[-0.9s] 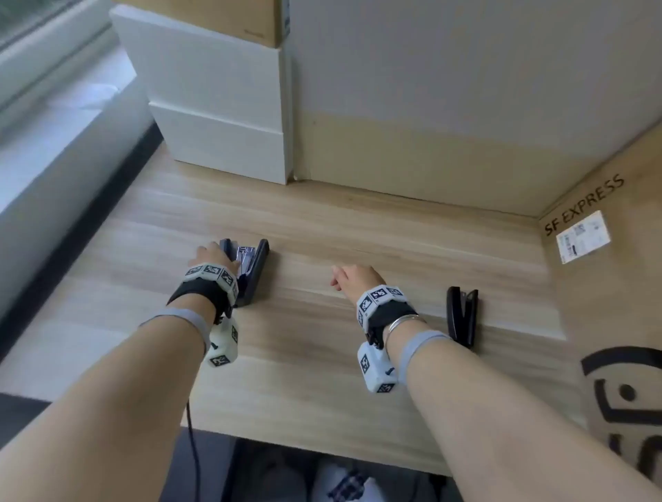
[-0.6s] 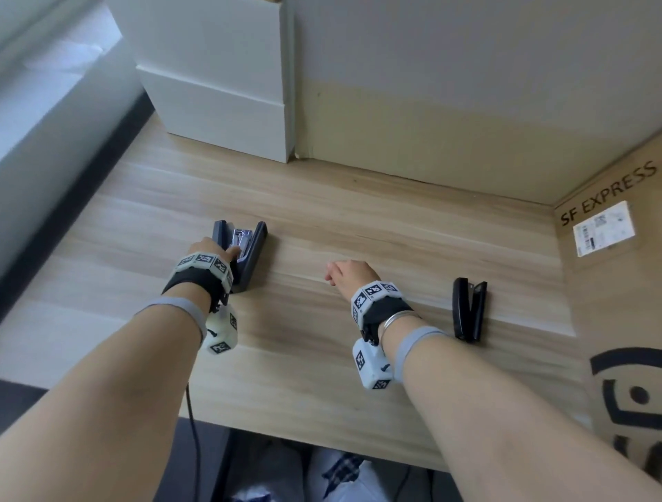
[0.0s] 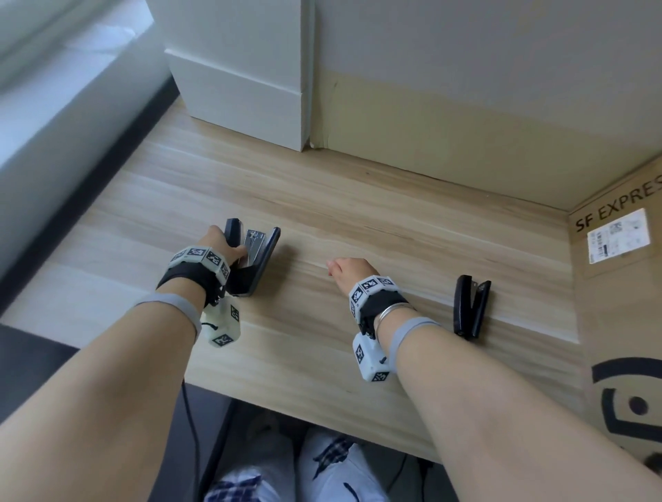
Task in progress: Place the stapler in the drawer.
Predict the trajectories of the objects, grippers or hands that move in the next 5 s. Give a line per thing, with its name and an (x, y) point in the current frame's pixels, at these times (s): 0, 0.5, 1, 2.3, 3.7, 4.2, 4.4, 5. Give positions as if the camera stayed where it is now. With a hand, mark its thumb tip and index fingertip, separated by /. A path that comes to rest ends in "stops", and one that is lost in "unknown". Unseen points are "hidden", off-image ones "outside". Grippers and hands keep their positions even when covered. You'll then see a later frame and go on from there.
large black stapler: (250, 259) (209, 290) (75, 388) (126, 410) hidden hidden hidden hidden
small black stapler: (471, 306) (471, 306) (471, 306) (471, 306) (471, 306) (469, 296) (469, 295) (328, 280)
left hand: (246, 250)/(224, 244) (203, 285)/(189, 269) (57, 392)/(42, 371) (129, 422)/(107, 415) (186, 282)/(191, 281) (318, 278)/(318, 280) (324, 279)/(325, 280) (329, 274)/(311, 269)
right hand: (333, 259)/(335, 276) (286, 295)/(292, 283) (218, 325)/(225, 294) (202, 331)/(218, 296) (349, 308)/(354, 280) (463, 327)/(492, 295) (461, 316)/(495, 292) (323, 304)/(336, 286)

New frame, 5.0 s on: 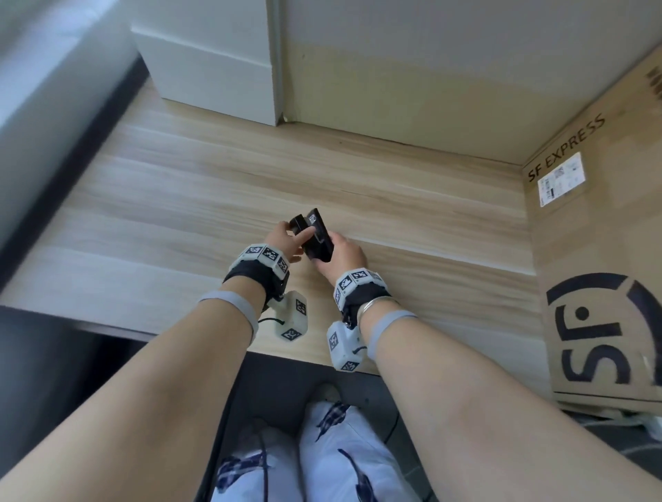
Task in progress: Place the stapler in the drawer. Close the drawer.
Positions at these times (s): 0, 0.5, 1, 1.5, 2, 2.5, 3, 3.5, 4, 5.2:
small black stapler: (313, 236) (189, 298) (118, 405) (181, 389) (190, 391) (178, 401) (178, 401) (178, 401) hidden hidden
gray drawer with wooden front: (207, 435) (207, 435) (207, 435) (207, 435) (207, 435) (207, 435) (207, 435) (167, 410) (183, 370) (176, 348)
left hand: (313, 230)/(296, 230) (199, 288)/(175, 272) (141, 399)/(127, 392) (189, 392)/(184, 391) (193, 396)/(187, 390) (175, 407)/(159, 398) outside (120, 489)/outside (143, 387)/(133, 406) (174, 346)/(159, 352)
right hand: (310, 256)/(321, 240) (258, 274)/(274, 249) (249, 286)/(260, 256) (248, 284)/(259, 255) (248, 285)/(259, 256) (250, 286)/(261, 258) stops

